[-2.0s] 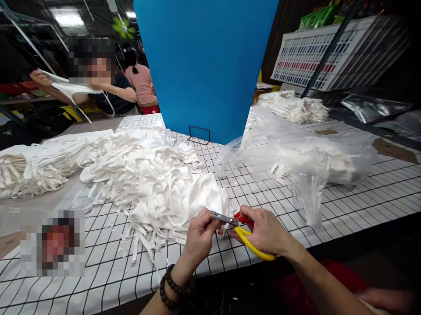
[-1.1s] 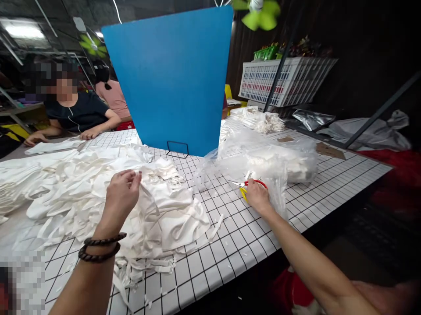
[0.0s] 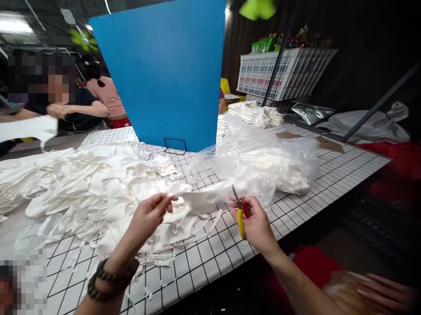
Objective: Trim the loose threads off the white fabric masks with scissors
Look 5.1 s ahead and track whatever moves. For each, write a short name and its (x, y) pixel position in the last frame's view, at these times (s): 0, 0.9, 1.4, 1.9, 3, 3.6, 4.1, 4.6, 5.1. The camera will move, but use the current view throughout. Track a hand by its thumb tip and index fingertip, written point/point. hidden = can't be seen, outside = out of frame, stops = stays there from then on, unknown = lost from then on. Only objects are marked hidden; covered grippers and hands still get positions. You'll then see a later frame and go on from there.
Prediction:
red and yellow scissors: (239, 210) (211, 227) (239, 227) (235, 243) (233, 243) (242, 206) (226, 229) (203, 264) (199, 229)
white fabric mask: (205, 199) (212, 208) (218, 207) (218, 207) (218, 208) (209, 206) (192, 212) (173, 218) (165, 222)
left hand: (174, 197)/(177, 202) (192, 242)/(198, 246) (210, 235)/(217, 240) (213, 238)/(218, 245) (214, 239)/(217, 245) (180, 218)/(185, 225) (152, 233)/(149, 231) (195, 232)/(203, 237) (189, 241)/(195, 246)
right hand: (232, 210)/(237, 205) (211, 228)/(211, 223) (227, 234)/(235, 226) (231, 252)/(237, 236) (228, 253)/(240, 242) (236, 217)/(241, 211) unknown

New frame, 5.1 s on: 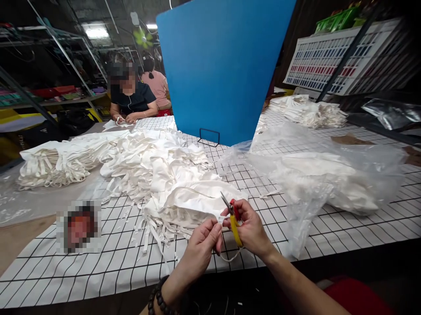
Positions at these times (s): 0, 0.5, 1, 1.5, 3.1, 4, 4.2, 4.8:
red and yellow scissors: (232, 216) (235, 216) (245, 229) (246, 231) (206, 264) (266, 216) (268, 215) (270, 217)
white fabric mask: hidden hidden hidden hidden (261, 194) (250, 201) stops
left hand: (223, 223)/(227, 231) (220, 220)/(227, 225) (222, 221)/(226, 228) (224, 224)/(228, 232) (257, 207)/(260, 213) (256, 224)/(259, 229) (259, 226)/(260, 230) (250, 223)/(254, 226)
right hand: (222, 222)/(230, 212) (225, 221)/(233, 212) (239, 242)/(248, 228) (240, 241)/(250, 232) (206, 296)/(211, 272) (257, 214)/(263, 210) stops

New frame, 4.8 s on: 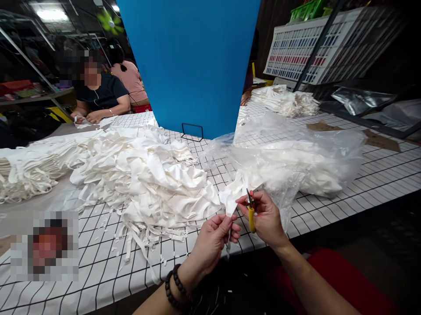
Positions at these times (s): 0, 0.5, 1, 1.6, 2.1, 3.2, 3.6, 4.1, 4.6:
red and yellow scissors: (251, 208) (256, 215) (252, 226) (251, 229) (252, 224) (214, 260) (223, 217) (229, 211) (225, 224)
white fabric mask: (233, 193) (239, 193) (241, 194) (240, 195) (240, 194) (198, 200) (200, 200) (197, 201) (201, 201)
left hand: (231, 217)/(236, 219) (229, 215)/(234, 220) (230, 218)/(234, 227) (229, 219)/(234, 228) (223, 215)/(228, 222) (215, 219)/(223, 227) (214, 224)/(219, 229) (204, 216)/(208, 222) (208, 220)/(212, 226)
right hand: (238, 207)/(247, 201) (244, 221)/(253, 214) (247, 239)/(256, 224) (247, 236)/(252, 228) (248, 227)/(257, 224) (232, 254)/(219, 253) (218, 221)/(222, 212) (218, 218)/(227, 212) (224, 233)/(229, 223)

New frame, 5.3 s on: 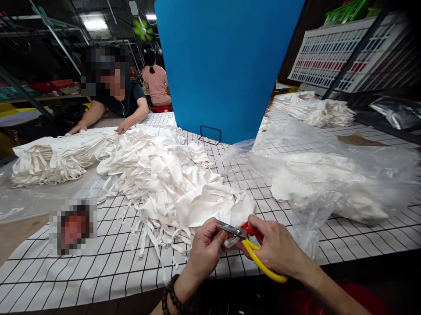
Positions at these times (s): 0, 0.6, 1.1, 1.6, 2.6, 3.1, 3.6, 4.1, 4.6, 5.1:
red and yellow scissors: (247, 238) (249, 239) (249, 239) (267, 193) (260, 220) (278, 202) (230, 198) (232, 239) (255, 214) (255, 228)
white fabric mask: (218, 207) (218, 206) (218, 206) (200, 177) hidden hidden hidden hidden hidden hidden
white fabric mask: hidden hidden hidden hidden (232, 220) (236, 213) (224, 219) (230, 208) (231, 211) (235, 206)
left hand: (230, 230)/(233, 237) (235, 230)/(237, 238) (234, 229)/(235, 238) (200, 160)/(188, 152) (217, 236)/(213, 225) (218, 233)/(216, 242) (207, 231)/(209, 228) (219, 253)/(222, 243) (236, 252)/(242, 261) (234, 237)/(239, 241)
right hand: (243, 243)/(255, 239) (243, 252)/(254, 239) (243, 246)/(258, 241) (278, 197)/(274, 194) (259, 227)/(260, 222) (275, 203)/(277, 196) (229, 202)/(232, 198) (231, 245)/(235, 237) (249, 217)/(254, 209) (247, 233)/(256, 228)

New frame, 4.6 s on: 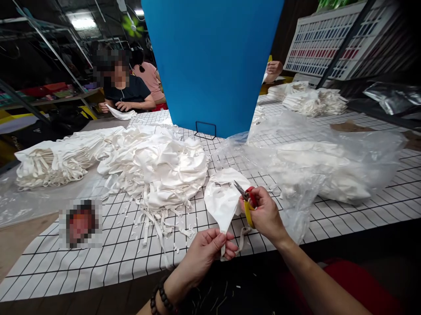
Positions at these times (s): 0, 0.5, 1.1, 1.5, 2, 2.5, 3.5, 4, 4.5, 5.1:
red and yellow scissors: (247, 200) (247, 213) (248, 228) (249, 230) (262, 213) (255, 166) (235, 193) (224, 206) (227, 212) (236, 220)
white fabric mask: (224, 199) (228, 194) (228, 194) (228, 195) (228, 199) (211, 194) (196, 201) (193, 206) (188, 208) (189, 211)
left hand: (228, 232)/(234, 241) (225, 219)/(231, 224) (229, 223)/(235, 231) (229, 224)/(235, 232) (216, 220)/(221, 227) (164, 202)/(171, 204) (220, 201)/(225, 201) (219, 214)/(223, 218) (213, 214)/(219, 216) (217, 217)/(222, 222)
right hand: (241, 203)/(246, 196) (240, 218)/(248, 213) (248, 237)/(253, 226) (247, 237)/(255, 231) (253, 213)/(260, 211) (244, 174)/(248, 171) (224, 201)/(232, 197) (221, 210)/(227, 203) (217, 215)/(226, 208) (233, 230)/(238, 219)

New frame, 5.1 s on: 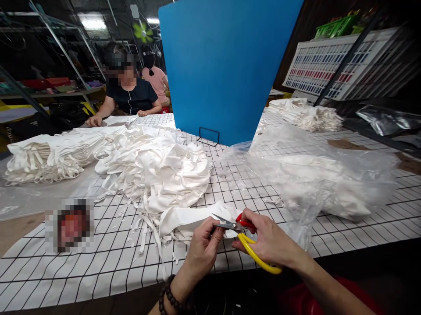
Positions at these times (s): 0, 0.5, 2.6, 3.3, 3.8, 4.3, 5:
red and yellow scissors: (242, 231) (244, 233) (335, 193) (332, 180) (250, 191) (242, 282) (237, 302)
clear plastic bag: (317, 180) (317, 180) (343, 162) (344, 177) (343, 186) stops
bundle of white masks: (322, 186) (322, 186) (342, 163) (303, 187) (294, 190) stops
white fabric mask: hidden hidden hidden hidden (238, 200) (263, 203) (269, 219)
left hand: (223, 227)/(228, 232) (224, 228)/(230, 234) (319, 196)/(316, 188) (239, 203)/(243, 193) (227, 200)/(226, 201) (253, 211)/(263, 222) (252, 232)/(250, 239)
right hand: (239, 242)/(244, 229) (241, 240)/(251, 233) (333, 197)/(341, 192) (333, 186)/(339, 182) (251, 197)/(251, 189) (244, 310)/(243, 287) outside/(244, 301)

